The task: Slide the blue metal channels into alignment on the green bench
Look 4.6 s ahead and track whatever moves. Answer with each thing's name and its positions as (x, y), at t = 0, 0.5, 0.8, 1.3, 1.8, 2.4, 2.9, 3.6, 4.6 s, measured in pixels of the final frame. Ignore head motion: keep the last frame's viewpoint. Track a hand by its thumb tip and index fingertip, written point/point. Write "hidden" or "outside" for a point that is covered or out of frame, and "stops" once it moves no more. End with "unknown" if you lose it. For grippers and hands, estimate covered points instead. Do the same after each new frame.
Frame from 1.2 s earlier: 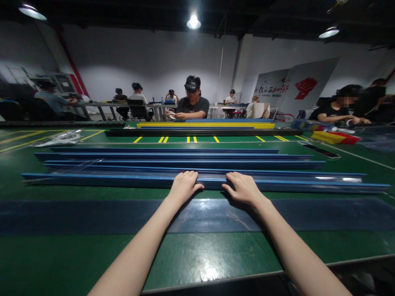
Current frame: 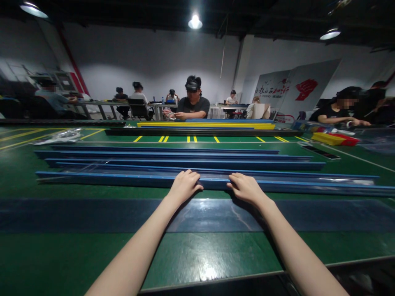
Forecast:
right hand: (229, 184)/(231, 186) (227, 185)/(225, 182) (225, 185)/(223, 180) (225, 185)/(222, 179) (225, 184)/(221, 177) (225, 184)/(226, 182) (226, 184)/(227, 183) (216, 183)/(218, 184) (215, 183)/(217, 183)

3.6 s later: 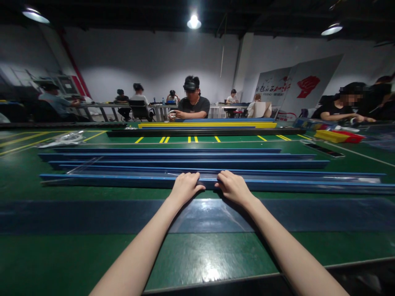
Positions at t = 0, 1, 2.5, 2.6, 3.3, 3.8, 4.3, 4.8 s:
long blue metal channel: (220, 182) (214, 180) (210, 179) (212, 180) stops
left hand: (204, 187)/(198, 181) (203, 188)/(198, 182) (185, 188)/(179, 183) (186, 188)/(181, 183) stops
right hand: (218, 183)/(219, 184) (216, 183)/(219, 183) (202, 184)/(208, 187) (205, 185)/(211, 188) (202, 187)/(207, 185) (202, 186)/(207, 184) (201, 187)/(203, 180) (201, 187)/(201, 178)

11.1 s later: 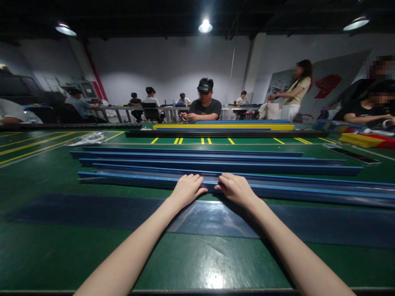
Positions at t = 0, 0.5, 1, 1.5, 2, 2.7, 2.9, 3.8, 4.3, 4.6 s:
long blue metal channel: (234, 183) (240, 185) (250, 184) (250, 184) (258, 184) stops
right hand: (216, 185)/(221, 186) (227, 185)/(231, 187) (231, 184)/(238, 186) (220, 185)/(223, 186) (234, 186)/(237, 188) (229, 188)/(230, 187) (227, 188)/(225, 185) (227, 188)/(225, 180) stops

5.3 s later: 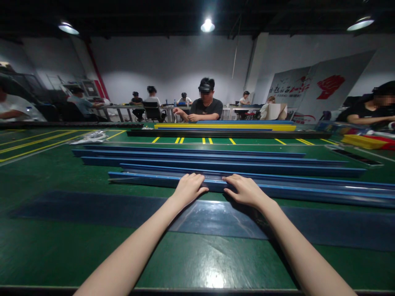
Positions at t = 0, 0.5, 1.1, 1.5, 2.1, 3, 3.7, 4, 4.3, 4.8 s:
long blue metal channel: (260, 185) (260, 185) (260, 185) (263, 186) (271, 187) (275, 187) stops
right hand: (225, 189)/(222, 182) (225, 187)/(227, 186) (221, 186)/(224, 187) (226, 186)/(229, 187) (235, 187)/(239, 187) (228, 188)/(231, 187) (224, 189)/(224, 186) stops

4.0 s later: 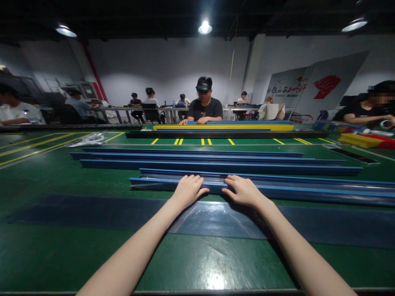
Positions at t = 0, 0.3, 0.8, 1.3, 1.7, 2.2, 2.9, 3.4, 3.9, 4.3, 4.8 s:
long blue metal channel: (275, 187) (276, 188) (276, 188) (276, 188) (276, 188) (274, 188) (270, 186) (267, 185) (265, 186) (265, 189) (267, 189)
left hand: (208, 190)/(201, 185) (208, 190)/(201, 186) (208, 191)/(201, 186) (209, 190)/(202, 185) (209, 190)/(202, 185) (208, 189)/(201, 186) (201, 186)/(201, 184) (186, 186)/(183, 184) (186, 185)/(181, 184) (187, 192)/(183, 187) (186, 192)/(180, 190)
right hand: (223, 189)/(226, 188) (224, 189)/(226, 188) (223, 189)/(227, 187) (223, 189)/(226, 188) (223, 189)/(226, 188) (221, 189)/(225, 188) (218, 187)/(223, 189) (204, 188)/(213, 188) (201, 186)/(208, 190) (209, 190)/(217, 193) (210, 190)/(215, 189)

